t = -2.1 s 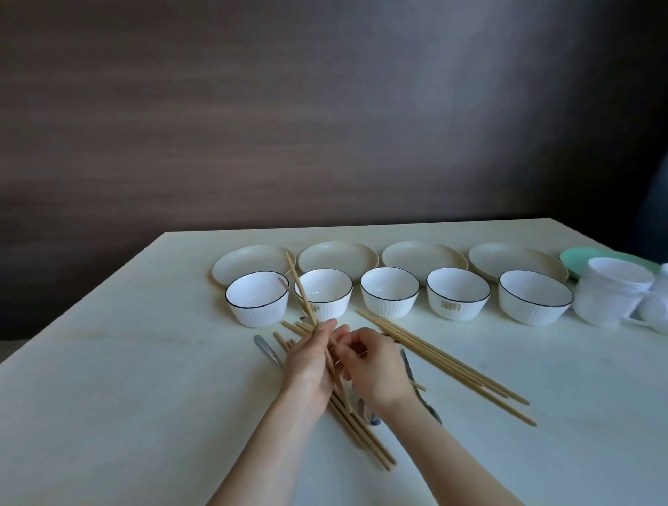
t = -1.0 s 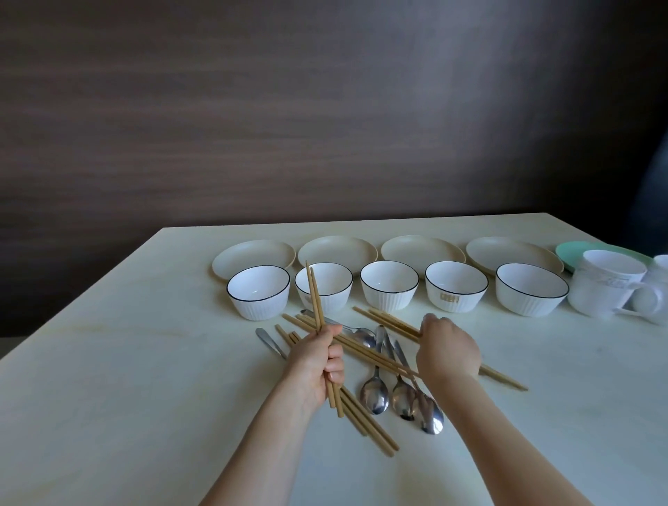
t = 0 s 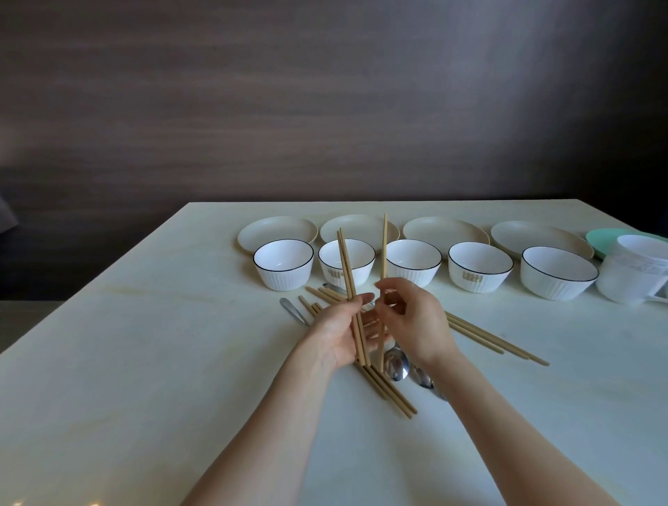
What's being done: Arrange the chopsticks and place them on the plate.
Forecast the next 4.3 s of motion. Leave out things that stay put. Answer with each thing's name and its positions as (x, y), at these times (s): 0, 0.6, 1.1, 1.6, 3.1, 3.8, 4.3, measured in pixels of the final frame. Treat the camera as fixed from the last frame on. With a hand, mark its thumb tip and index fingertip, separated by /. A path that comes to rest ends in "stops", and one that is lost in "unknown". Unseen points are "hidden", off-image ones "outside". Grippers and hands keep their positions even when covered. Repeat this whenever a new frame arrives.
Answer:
bundle of wooden chopsticks: (353, 298) (357, 303) (353, 307) (349, 302) (363, 308) (356, 311) (352, 311)
wooden chopstick: hidden (445, 319) (447, 319) (454, 320) (378, 303) hidden hidden
wooden chopstick: hidden hidden hidden hidden (458, 322) (469, 330) (451, 294)
left hand: (363, 299)/(380, 300) (362, 301)/(375, 302) (363, 312)/(375, 314) (355, 304)/(371, 307) (374, 314)/(387, 315) (368, 305)/(376, 316) (361, 303)/(370, 315)
right hand: (380, 302)/(375, 286) (436, 309)/(423, 298) (440, 321)/(442, 323) (458, 333)/(446, 326) (435, 290)/(427, 278) (452, 326)/(445, 327) (453, 299)/(442, 295)

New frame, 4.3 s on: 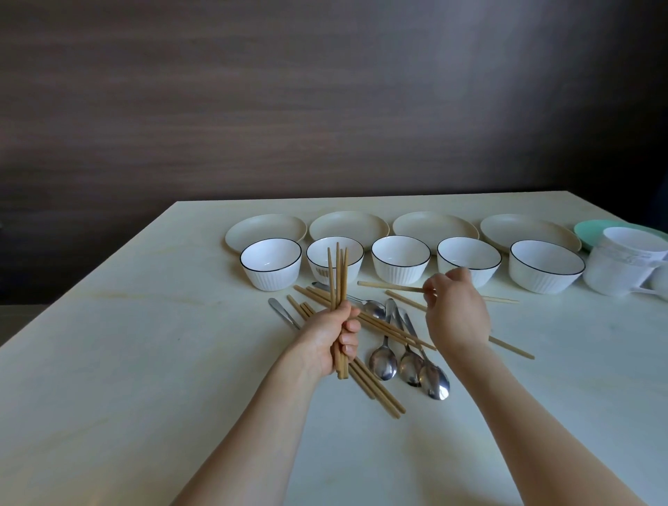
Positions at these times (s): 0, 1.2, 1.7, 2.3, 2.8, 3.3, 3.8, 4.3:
bundle of wooden chopsticks: (340, 311) (354, 309) (343, 307) (340, 308) (337, 306) (336, 307) (339, 307) (323, 307)
wooden chopstick: (438, 292) (370, 300) hidden hidden hidden hidden hidden hidden
wooden chopstick: (459, 324) (459, 324) (459, 325) (461, 324) (436, 280) (406, 289) (362, 304) (338, 310)
left hand: (349, 303)/(358, 315) (367, 304)/(376, 315) (353, 301)/(358, 314) (351, 300)/(354, 313) (350, 296)/(356, 309) (349, 296)/(356, 306) (352, 299)/(361, 304) (339, 298)/(348, 303)
right hand: (441, 296)/(431, 292) (369, 297)/(377, 296) (451, 324)/(445, 316) (462, 323)/(449, 316) (437, 276)/(429, 277) (404, 279)/(404, 266) (358, 298)/(363, 294) (358, 307)/(346, 292)

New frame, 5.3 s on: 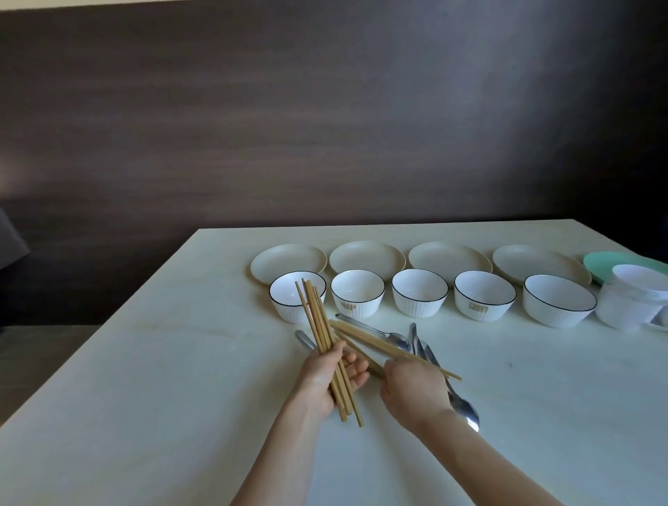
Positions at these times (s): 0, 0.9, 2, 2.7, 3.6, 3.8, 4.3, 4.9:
bundle of wooden chopsticks: (327, 349) (321, 346) (355, 349) (342, 348) (338, 345) (342, 347) (364, 356) (353, 348)
wooden chopstick: (388, 378) (384, 326) (371, 342) hidden hidden hidden hidden hidden
wooden chopstick: (397, 351) (397, 351) (397, 351) (395, 356) (406, 326) (407, 323) (396, 363) hidden
left hand: (345, 345)/(350, 349) (338, 340)/(341, 346) (371, 344)/(379, 353) (358, 331)/(360, 347) (352, 328)/(354, 344) (356, 330)/(359, 346) (382, 342)/(388, 358) (368, 331)/(368, 346)
right hand: (395, 377)/(391, 384) (425, 319)/(422, 318) (409, 326)/(405, 303) (411, 351)/(399, 341) (428, 322)/(421, 327) (425, 318)/(415, 310) (395, 329)/(394, 324) (411, 324)/(407, 318)

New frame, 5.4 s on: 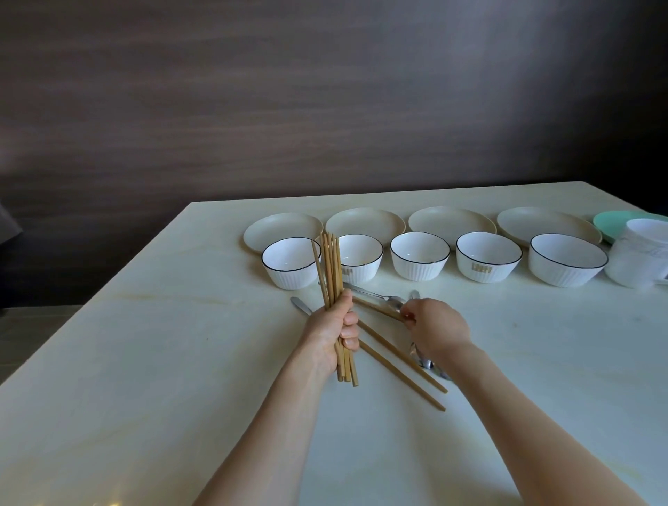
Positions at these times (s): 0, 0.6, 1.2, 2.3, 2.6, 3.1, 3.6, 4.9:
bundle of wooden chopsticks: (338, 309) (336, 307) (339, 307) (354, 312) (333, 308) (331, 307) (330, 309) (341, 310)
wooden chopstick: (391, 314) (411, 317) (406, 264) hidden hidden hidden hidden hidden
wooden chopstick: (382, 319) (382, 319) (382, 319) (382, 319) (377, 319) (399, 300) (399, 286) (350, 303)
left hand: (353, 288)/(351, 307) (351, 289)/(349, 307) (354, 289)/(351, 307) (372, 296)/(374, 310) (354, 291)/(347, 306) (348, 289)/(343, 305) (346, 291)/(345, 306) (358, 295)/(359, 306)
right hand: (419, 331)/(405, 315) (422, 312)/(417, 310) (428, 268)/(420, 265) (393, 287)/(393, 284) (393, 315)/(387, 306) (412, 299)/(405, 307) (429, 280)/(418, 266) (389, 294)/(386, 287)

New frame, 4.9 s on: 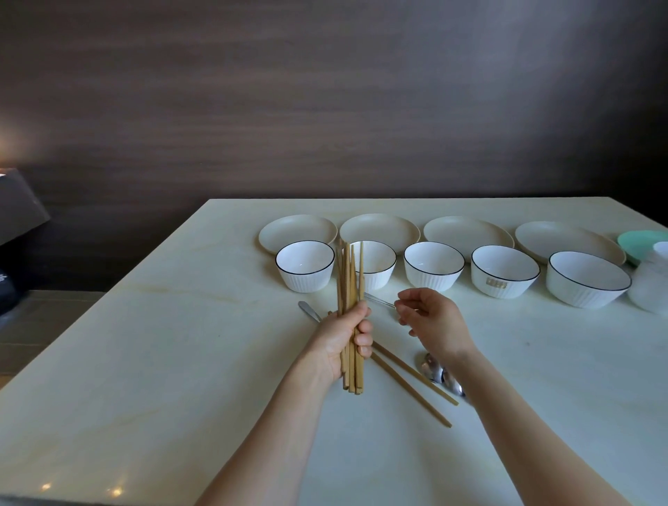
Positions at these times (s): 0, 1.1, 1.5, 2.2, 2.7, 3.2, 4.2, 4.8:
bundle of wooden chopsticks: (352, 317) (331, 314) (341, 314) (361, 322) (376, 327) (349, 318) (341, 315) (357, 321)
wooden chopstick: (397, 360) (408, 328) (422, 296) (414, 305) (395, 321) hidden hidden hidden
wooden chopstick: (388, 369) (388, 369) (388, 369) (388, 369) (388, 369) (388, 369) (412, 310) (425, 302)
left hand: (369, 304)/(370, 315) (352, 299)/(349, 311) (362, 300)/(361, 311) (383, 310)/(382, 321) (400, 316)/(405, 328) (372, 310)/(371, 316) (362, 298)/(355, 312) (377, 304)/(377, 316)
right hand: (400, 305)/(397, 297) (416, 324)/(405, 327) (426, 291)/(420, 294) (419, 289)/(418, 283) (394, 303)/(407, 300) (383, 333)/(389, 328) (420, 312)/(414, 307) (430, 278)/(416, 270)

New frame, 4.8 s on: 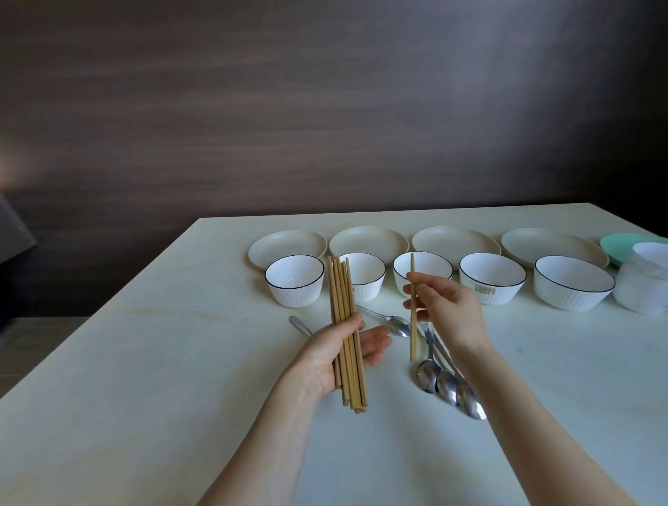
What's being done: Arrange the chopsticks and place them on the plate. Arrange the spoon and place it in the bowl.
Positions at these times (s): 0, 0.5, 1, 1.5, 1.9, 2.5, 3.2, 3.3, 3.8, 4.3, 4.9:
bundle of wooden chopsticks: (348, 333) (369, 337) (403, 326) (395, 313) (396, 318) (407, 276) (258, 238) (263, 247) (272, 256) (275, 257) (270, 258)
wooden chopstick: (413, 310) (387, 330) hidden hidden hidden hidden hidden hidden hidden hidden hidden
left hand: (367, 315)/(367, 327) (387, 320)/(396, 335) (427, 347)/(416, 347) (417, 354)/(418, 350) (421, 359)/(419, 347) (401, 342)/(392, 328) (253, 248)/(253, 244) (258, 255)/(255, 252) (274, 262)/(263, 264) (275, 250)/(253, 251) (335, 281)/(345, 276)
right hand: (418, 286)/(403, 278) (382, 309)/(392, 309) (395, 272)/(386, 275) (357, 284)/(379, 297) (357, 289)/(378, 302) (387, 226)/(404, 255) (332, 226)/(329, 240) (345, 237)/(338, 244) (364, 248)/(353, 244) (374, 252)/(362, 247) (431, 311)/(421, 314)

